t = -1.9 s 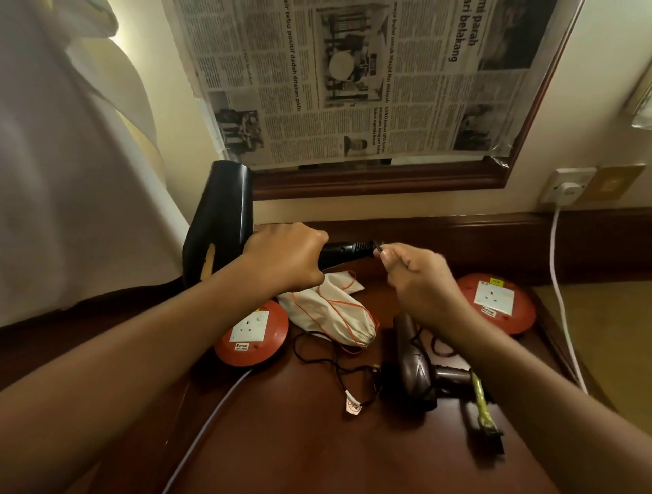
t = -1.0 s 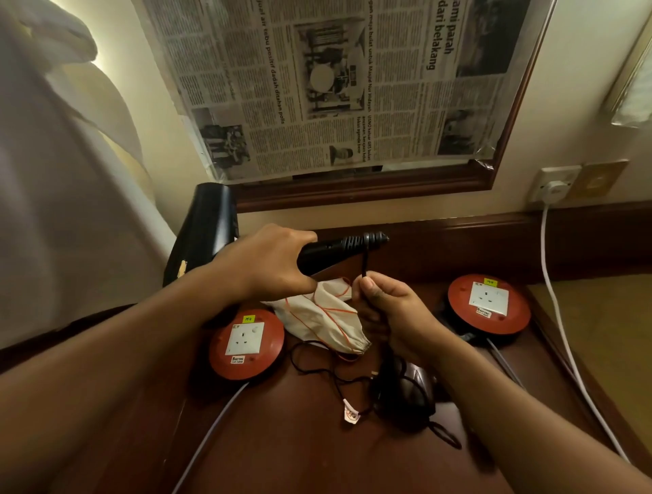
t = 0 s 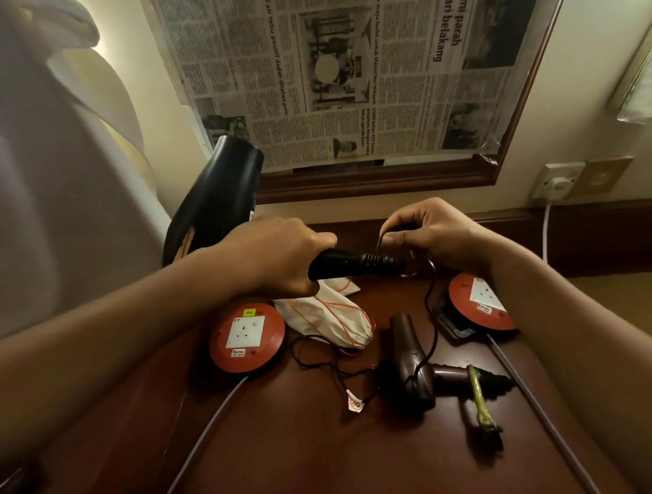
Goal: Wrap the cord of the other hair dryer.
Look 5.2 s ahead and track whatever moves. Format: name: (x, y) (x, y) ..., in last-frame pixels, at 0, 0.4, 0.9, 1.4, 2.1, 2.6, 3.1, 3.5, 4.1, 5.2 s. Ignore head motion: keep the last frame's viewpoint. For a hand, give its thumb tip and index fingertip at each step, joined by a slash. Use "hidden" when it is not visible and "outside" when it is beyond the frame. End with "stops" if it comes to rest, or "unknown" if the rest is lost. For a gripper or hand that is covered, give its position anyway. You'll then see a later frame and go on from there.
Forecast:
black hair dryer with cord: (216, 224) (223, 240) (227, 244) (228, 237) (236, 241) (218, 243) (229, 255) (217, 235) (229, 238) (239, 243)
left hand: (323, 282)/(334, 254) (319, 279)/(324, 256) (323, 263)/(320, 243) (323, 260)/(321, 238) (337, 263)/(332, 239) (328, 263)/(322, 247) (344, 276)/(341, 258) (325, 287)/(329, 261) (323, 264)/(327, 243) (333, 261)/(326, 239)
right hand: (382, 241)/(378, 242) (376, 240)/(367, 247) (373, 272)/(361, 266) (364, 278)/(356, 294) (374, 272)/(363, 295) (383, 265)/(390, 297) (367, 269)/(363, 300) (374, 254)/(377, 262) (371, 238)/(383, 245) (368, 286)/(361, 282)

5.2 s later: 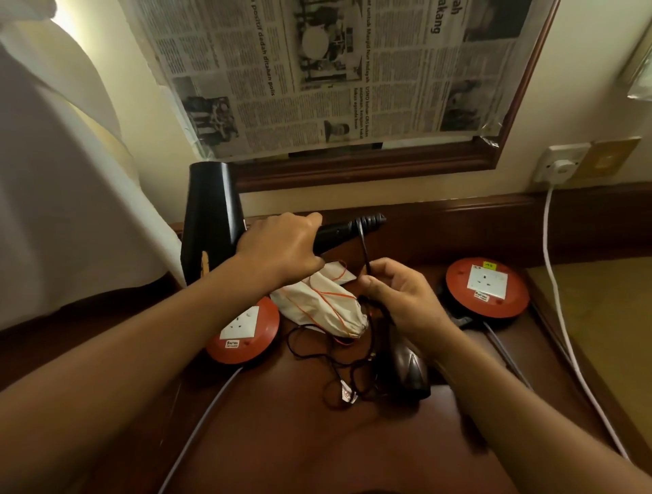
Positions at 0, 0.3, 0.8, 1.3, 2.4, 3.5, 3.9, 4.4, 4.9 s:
black hair dryer with cord: (222, 236) (213, 240) (206, 219) (204, 218) (210, 247) (245, 318) (236, 314) (232, 301) (234, 282)
left hand: (323, 252)/(316, 229) (317, 255)/(311, 226) (315, 233)/(306, 204) (315, 231)/(307, 207) (322, 296)/(323, 270) (330, 336)/(329, 320) (326, 327)/(321, 311) (332, 322)/(326, 307) (336, 311)/(331, 297)
right hand: (360, 280)/(352, 276) (362, 283)/(356, 278) (362, 291)/(355, 288) (370, 291)/(354, 310) (371, 265)/(369, 273) (378, 307)/(379, 317) (374, 355)/(358, 338) (363, 346)/(350, 360) (382, 332)/(373, 345)

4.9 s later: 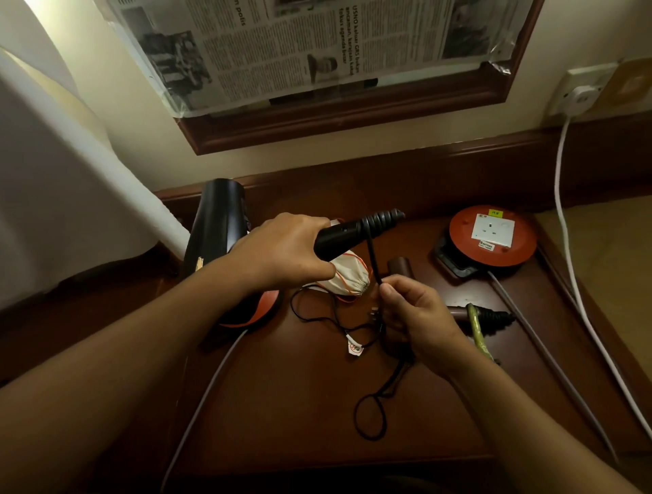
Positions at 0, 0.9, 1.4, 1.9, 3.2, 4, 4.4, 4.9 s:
black hair dryer with cord: (218, 244) (201, 248) (211, 298) (208, 306) (202, 282) (203, 271) (174, 260) (154, 245)
left hand: (331, 268)/(324, 254) (322, 299)/(330, 275) (318, 345)/(327, 313) (311, 316)/(308, 298) (326, 296)/(317, 278) (330, 298)/(325, 277) (295, 286)/(286, 273) (276, 277)/(270, 261)
right hand: (381, 287)/(372, 301) (379, 259)/(373, 266) (357, 269)/(353, 259) (342, 287)/(350, 288) (361, 324)/(347, 336) (376, 307)/(386, 324) (336, 284)/(310, 307) (315, 286)/(310, 302)

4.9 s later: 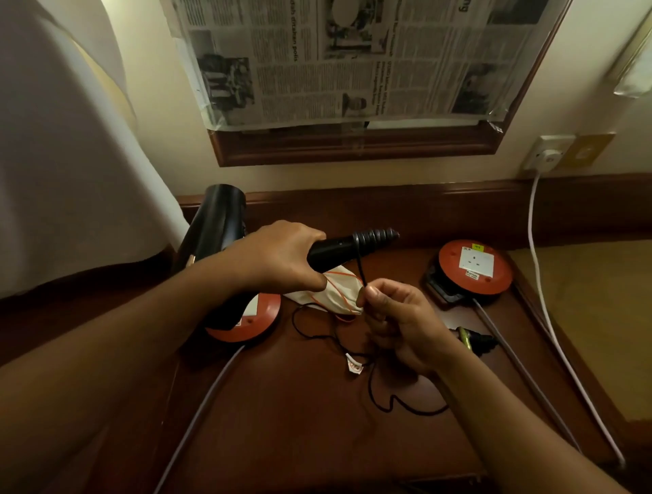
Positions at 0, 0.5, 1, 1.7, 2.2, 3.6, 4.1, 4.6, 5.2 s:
black hair dryer with cord: (216, 242) (244, 207) (252, 204) (268, 233) (273, 233) (277, 206) (273, 208) (261, 194) (269, 201)
left hand: (324, 282)/(322, 266) (337, 253)/(337, 237) (341, 256)/(347, 239) (342, 265)/(347, 251) (343, 259)/(346, 244) (359, 234)/(355, 217) (362, 242)/(361, 226) stops
right hand: (366, 290)/(361, 305) (369, 238)/(370, 269) (379, 230)/(373, 234) (381, 228)/(381, 241) (384, 263)/(381, 266) (379, 251)/(368, 284) (391, 238)/(386, 261) (385, 238)/(389, 245) (387, 204)/(393, 207)

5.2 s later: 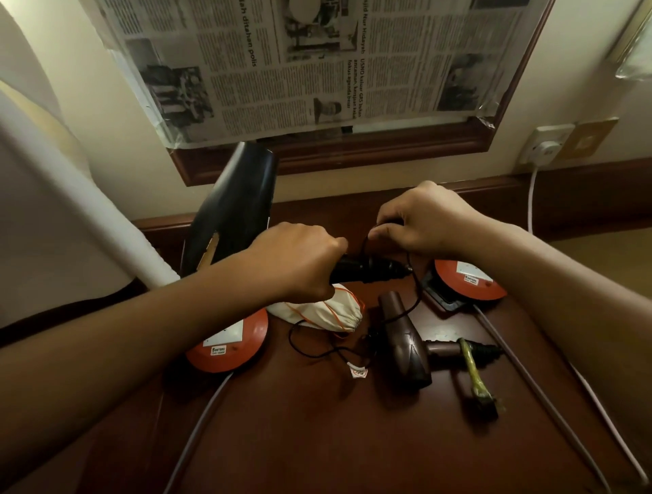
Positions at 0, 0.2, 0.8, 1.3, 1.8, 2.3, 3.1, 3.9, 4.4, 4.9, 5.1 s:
black hair dryer with cord: (229, 234) (233, 242) (243, 246) (252, 241) (306, 266) (313, 263) (284, 268) (273, 274) (274, 270) (267, 278) (260, 280)
left hand: (338, 277)/(341, 251) (332, 279)/(336, 257) (342, 272)/(338, 254) (361, 273)/(358, 258) (282, 217)/(271, 205) (301, 244)/(282, 224) (265, 249)/(252, 219) (250, 258)/(234, 230) (252, 250)/(246, 222) (242, 254)/(245, 224) (232, 257)/(241, 226)
right hand: (365, 228)/(374, 229) (359, 236)/(362, 240) (369, 265)/(364, 271) (391, 238)/(371, 233) (410, 226)/(394, 230) (415, 233)/(395, 238) (380, 267)/(372, 249) (372, 297)/(362, 322) (364, 307)/(365, 347) (355, 286)/(358, 314) (360, 276)/(363, 287)

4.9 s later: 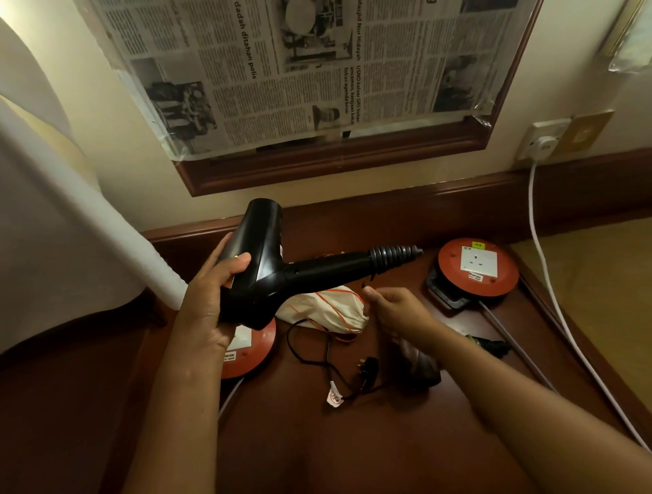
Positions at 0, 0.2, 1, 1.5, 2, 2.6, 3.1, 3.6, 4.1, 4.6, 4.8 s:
black hair dryer with cord: (275, 281) (268, 284) (274, 293) (267, 283) (271, 277) (272, 275) (263, 270) (267, 278) (265, 287) (273, 295) (272, 296)
left hand: (251, 259)/(252, 230) (241, 263)/(248, 232) (257, 269)/(244, 235) (247, 257)/(223, 228) (253, 258)/(224, 233) (248, 256)/(230, 232) (234, 249)/(226, 225) (236, 256)/(231, 229) (238, 265)/(240, 232) (255, 271)/(244, 235) (255, 272)/(245, 237)
right hand: (361, 286)/(365, 314) (366, 276)/(369, 287) (369, 233)/(383, 235) (359, 260)/(371, 266) (374, 316)/(362, 317) (371, 311)/(356, 330) (365, 301)/(366, 332) (361, 295)/(359, 313) (368, 266)/(363, 268) (361, 246)/(362, 248) (364, 250)/(370, 256)

